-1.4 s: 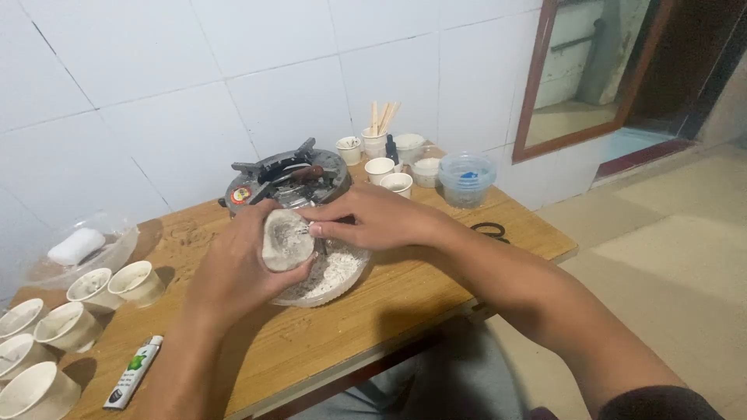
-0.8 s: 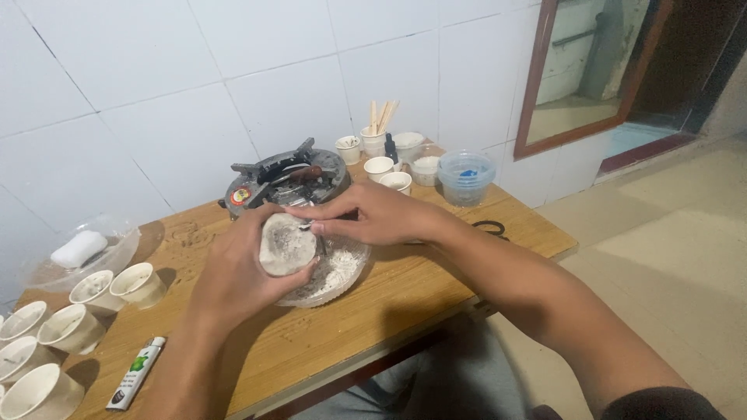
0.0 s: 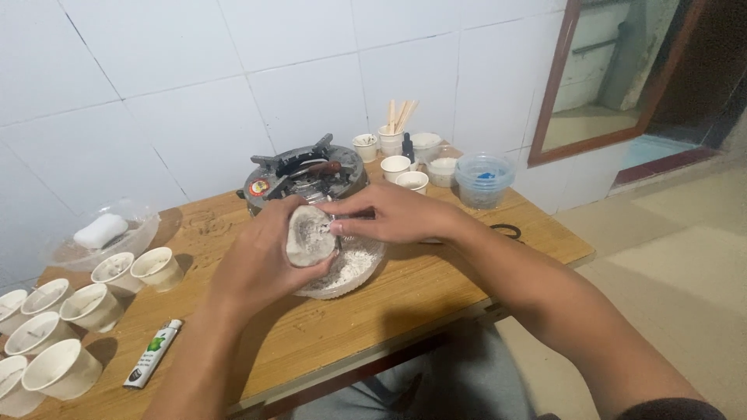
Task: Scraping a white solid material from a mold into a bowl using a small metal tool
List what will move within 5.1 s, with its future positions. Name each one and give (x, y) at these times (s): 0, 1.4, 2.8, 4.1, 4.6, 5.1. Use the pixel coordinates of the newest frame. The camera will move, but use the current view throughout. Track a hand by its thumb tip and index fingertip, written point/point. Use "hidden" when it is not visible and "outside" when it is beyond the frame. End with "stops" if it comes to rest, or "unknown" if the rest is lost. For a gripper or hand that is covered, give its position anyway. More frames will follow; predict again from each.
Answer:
round off-white solid block: (310, 236) (312, 235) (306, 224) (287, 212) (280, 205) (275, 205)
small metal scraping tool: (334, 222) (331, 231) (319, 207) (334, 190) (338, 200) (328, 202)
left hand: (333, 265)/(304, 205) (336, 264)/(309, 202) (339, 250)/(298, 193) (304, 239)/(281, 174) (296, 236)/(276, 165) (313, 235)/(270, 174)
right hand: (325, 230)/(313, 210) (329, 238)/(316, 212) (319, 209)/(305, 203) (335, 189)/(330, 191) (350, 208)/(334, 197) (333, 199)/(310, 197)

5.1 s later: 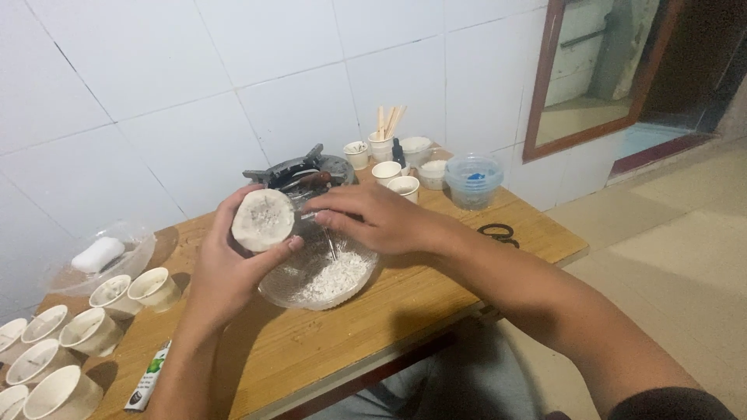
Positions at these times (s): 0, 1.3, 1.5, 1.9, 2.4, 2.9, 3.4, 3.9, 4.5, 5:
round off-white solid block: (264, 219) (273, 226) (275, 226) (281, 231) (282, 232) (275, 221) stops
small metal scraping tool: (315, 213) (308, 228) (307, 224) (312, 231) (312, 224) (311, 220) (310, 220) (310, 219) (311, 210) (312, 233)
left hand: (302, 247)/(257, 188) (311, 264)/(273, 190) (310, 266)/(276, 192) (311, 269)/(286, 195) (306, 271)/(287, 197) (285, 235)/(262, 178) (283, 230)/(265, 190) (279, 230)/(270, 193) (275, 233)/(272, 194) (272, 229)/(272, 194)
right hand: (319, 210)/(298, 209) (313, 227)/(291, 200) (313, 225)/(293, 201) (318, 231)/(291, 199) (317, 225)/(295, 205) (316, 220)/(293, 191) (316, 222)/(289, 188) (313, 220)/(288, 197) (318, 213)/(294, 198) (314, 234)/(287, 190)

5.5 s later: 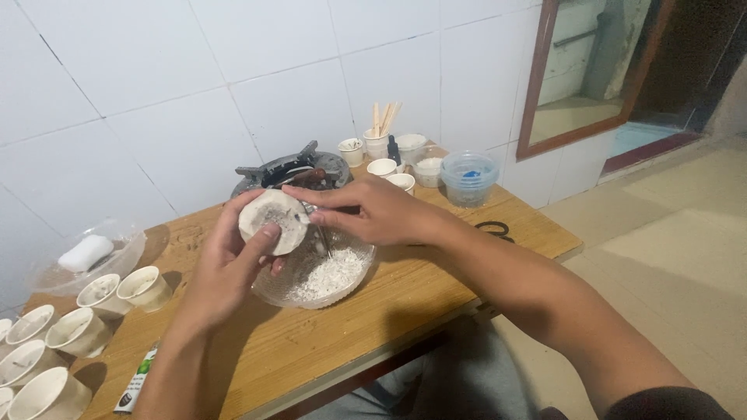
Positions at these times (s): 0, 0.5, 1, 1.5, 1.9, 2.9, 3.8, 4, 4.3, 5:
small metal scraping tool: (310, 216) (312, 237) (309, 226) (302, 232) (303, 225) (305, 225) (309, 206) (310, 205) (312, 225) (314, 222)
left hand: (271, 228)/(268, 188) (269, 221)/(264, 187) (267, 219)/(263, 187) (262, 214)/(263, 182) (262, 217)/(261, 182) (263, 220)/(257, 188) (273, 225)/(262, 189) stops
right hand: (313, 219)/(287, 194) (314, 240)/(291, 189) (313, 228)/(290, 182) (304, 234)/(284, 175) (304, 230)/(283, 173) (308, 227)/(287, 176) stops

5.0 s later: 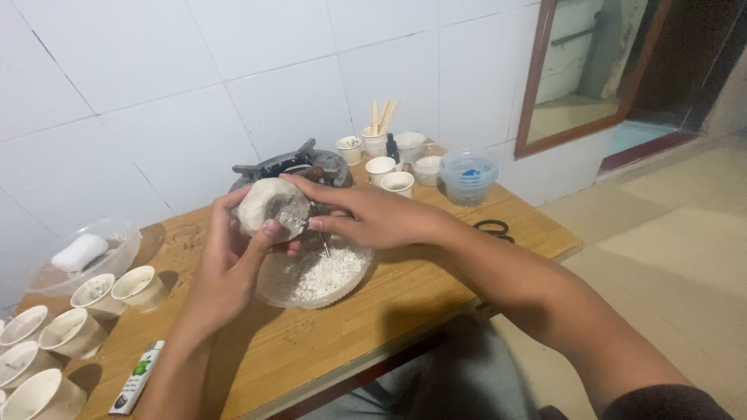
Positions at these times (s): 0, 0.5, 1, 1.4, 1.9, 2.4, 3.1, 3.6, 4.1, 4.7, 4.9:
round off-white solid block: (273, 209) (268, 205) (268, 204) (268, 207) (256, 203) (247, 200) (260, 207) (267, 211) (268, 210) (275, 213) (277, 213)
small metal scraping tool: (310, 220) (305, 210) (302, 205) (302, 200) (306, 214) (311, 209) (297, 216) (298, 216) (300, 223) (308, 212) (307, 225)
left hand: (269, 225)/(262, 189) (268, 223)/(259, 187) (270, 223)/(252, 192) (271, 220)/(255, 195) (254, 214)/(243, 187) (233, 206)/(236, 185) (242, 208)/(257, 188) (248, 212)/(265, 187) (251, 215)/(261, 187) (263, 219)/(263, 185) (266, 223)/(261, 186)
right hand: (308, 224)/(286, 178) (308, 214)/(287, 173) (306, 207)/(281, 172) (304, 202)/(279, 173) (308, 217)/(290, 191) (316, 206)/(331, 228) (304, 218)/(288, 184) (307, 218)/(282, 182) (307, 223)/(282, 175) (313, 212)/(287, 180) (311, 230)/(289, 185)

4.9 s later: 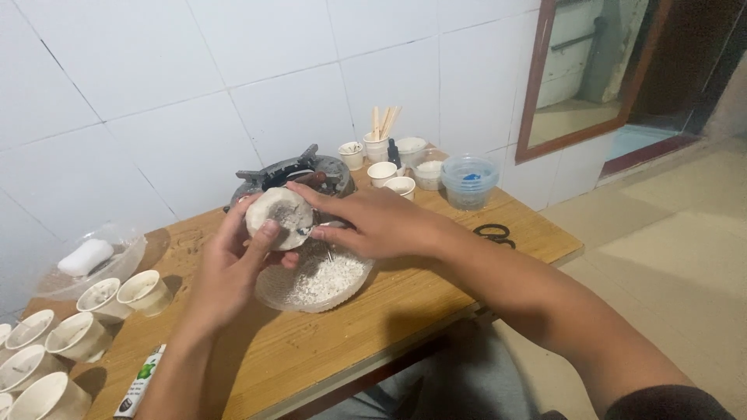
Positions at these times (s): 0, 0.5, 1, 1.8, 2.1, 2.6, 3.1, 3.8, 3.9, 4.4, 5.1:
round off-white solid block: (280, 218) (284, 218) (283, 217) (290, 190) (272, 191) (270, 195) (274, 196) (274, 196) (276, 199) (281, 203) (282, 207)
small metal scraping tool: (310, 230) (313, 217) (312, 234) (317, 201) (294, 197) (297, 211) (302, 198) (306, 200) (304, 205) (310, 202) (310, 210)
left hand: (269, 228)/(265, 192) (284, 229)/(276, 193) (284, 230)/(272, 190) (298, 180)/(288, 166) (280, 181)/(268, 169) (274, 184)/(262, 172) (280, 188)/(268, 174) (268, 184)/(271, 175) (270, 187)/(273, 176) (274, 190)/(281, 180) (271, 188)/(283, 182)
right hand: (314, 235)/(292, 190) (314, 220)/(294, 188) (312, 237)/(298, 185) (320, 203)/(309, 176) (293, 199)/(283, 160) (297, 211)/(284, 166) (299, 201)/(285, 168) (306, 203)/(286, 165) (304, 209)/(282, 161) (312, 206)/(281, 169) (308, 214)/(290, 177)

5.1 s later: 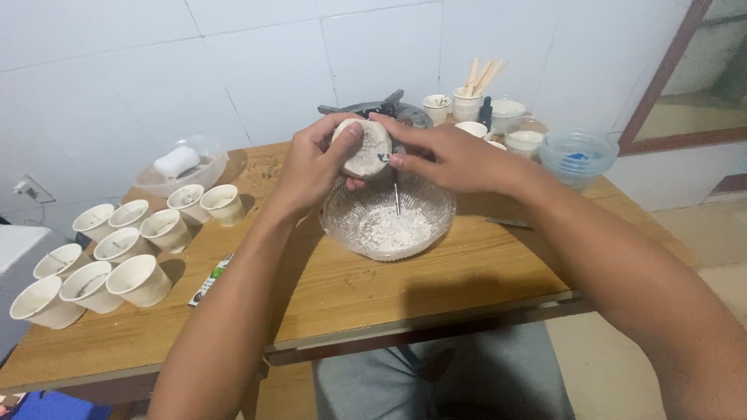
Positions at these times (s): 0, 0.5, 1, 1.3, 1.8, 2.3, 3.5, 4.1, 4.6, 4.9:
small metal scraping tool: (391, 157) (391, 140) (389, 147) (395, 145) (395, 149) (394, 150) (394, 143) (396, 138) (392, 136) (391, 142)
left hand: (358, 126)/(368, 122) (360, 123)/(372, 122) (358, 119)/(366, 116) (363, 121)/(370, 115) (372, 118)/(380, 115) (358, 120)/(375, 119) (357, 110)/(362, 118) (341, 101)/(373, 115) stops
right hand: (390, 161)/(376, 119) (392, 142)/(378, 114) (385, 148)/(378, 109) (392, 148)/(380, 106) (392, 158)/(376, 114) (398, 157)/(371, 105) (396, 149)/(369, 108) (395, 145)/(369, 106) (390, 141)/(375, 118) (392, 152)/(375, 117)

